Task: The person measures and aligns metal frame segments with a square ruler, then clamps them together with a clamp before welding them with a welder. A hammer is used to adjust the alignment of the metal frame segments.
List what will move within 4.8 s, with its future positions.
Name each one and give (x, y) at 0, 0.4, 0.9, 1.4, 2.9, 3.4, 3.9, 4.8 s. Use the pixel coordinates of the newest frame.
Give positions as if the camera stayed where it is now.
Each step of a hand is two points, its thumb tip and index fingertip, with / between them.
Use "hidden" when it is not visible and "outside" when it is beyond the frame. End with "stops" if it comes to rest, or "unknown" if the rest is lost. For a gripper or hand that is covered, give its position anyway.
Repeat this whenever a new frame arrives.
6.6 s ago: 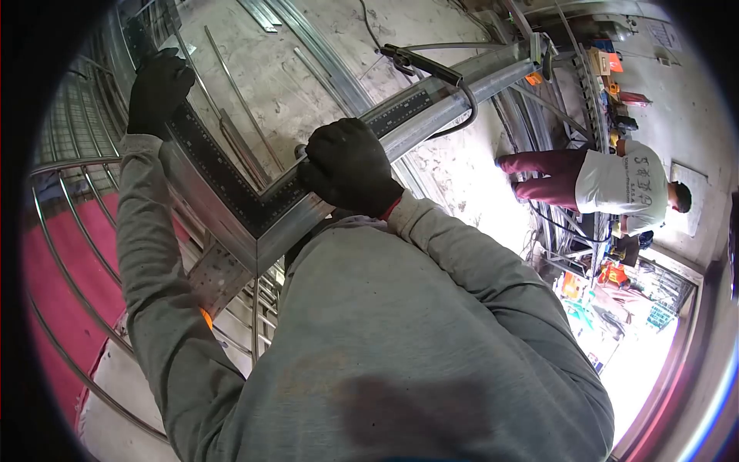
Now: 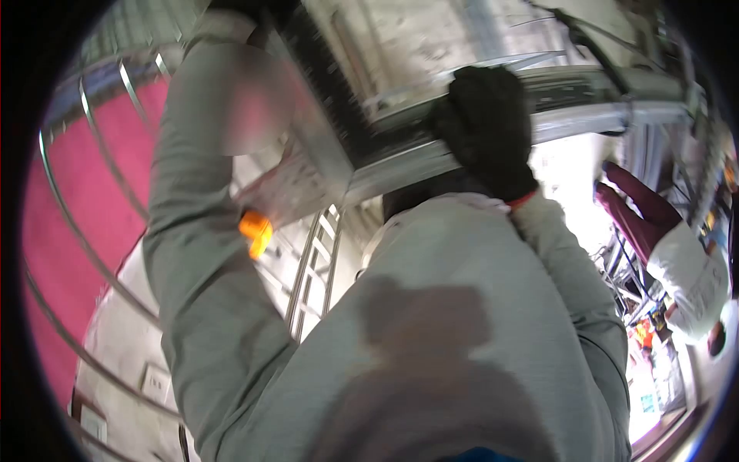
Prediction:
black L-shaped square ruler: (363, 143) (359, 119) (635, 146) (667, 92) (662, 88) stops
claw hammer with black and yellow handle: hidden hidden (707, 136) (707, 136) hidden hidden (402, 336) (376, 228)
right hand: (440, 117)/(455, 98) (496, 114)/(525, 87) (694, 197)/(689, 189) (690, 141)/(679, 137) (690, 114)/(687, 104) unknown

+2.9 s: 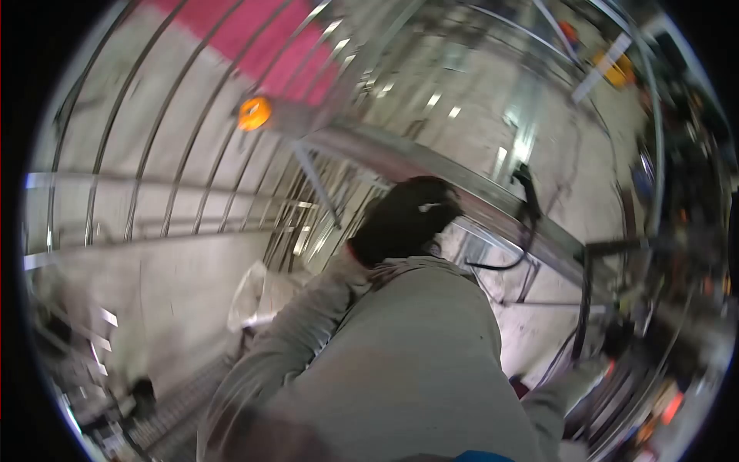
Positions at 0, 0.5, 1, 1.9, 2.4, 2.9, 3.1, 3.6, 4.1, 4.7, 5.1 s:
claw hammer with black and yellow handle: hidden (651, 277) (254, 190) (306, 178) (302, 175) (299, 176) (301, 175) (275, 168) (264, 165) (260, 174) (252, 201)
left hand: (452, 229)/(454, 211) (456, 191)/(466, 162) (262, 186)/(279, 169) (329, 182)/(329, 170) (325, 182)/(326, 175) (317, 184)/(321, 175) (320, 184)/(324, 172) (294, 185)/(292, 175) (284, 177)/(286, 167) (278, 185)/(281, 176) (263, 218)/(272, 211)
right hand: (624, 325)/(626, 318) (628, 283)/(635, 261) (340, 188)/(339, 160) (356, 54)/(344, 64) (368, 50)/(351, 61) (366, 51)/(351, 61) (366, 53)/(352, 61) (366, 51)/(353, 64) (365, 51)/(349, 65) (364, 53)/(354, 62) (360, 44)/(371, 33)

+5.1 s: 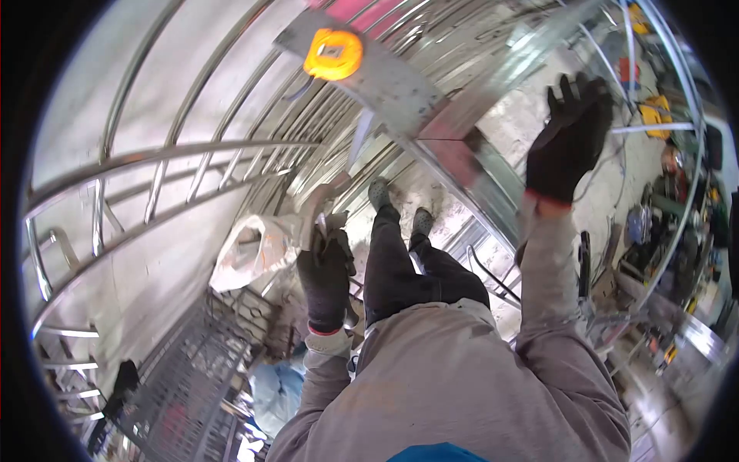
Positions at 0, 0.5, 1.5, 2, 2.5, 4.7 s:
black L-shaped square ruler: hidden (598, 326) (598, 326) (598, 326) (586, 309) hidden
claw hammer with black and yellow handle: (323, 219) (638, 351) (590, 371) hidden hidden hidden
left hand: (330, 236)/(340, 223) (691, 388)/(719, 295) (611, 310)/(604, 292) (611, 297)/(604, 280) (534, 271)/(524, 241) unknown
right hand: (587, 102)/(587, 79) (522, 374)/(562, 342) (580, 367)/(576, 367) (609, 363)/(615, 358) (610, 304)/(616, 299) unknown

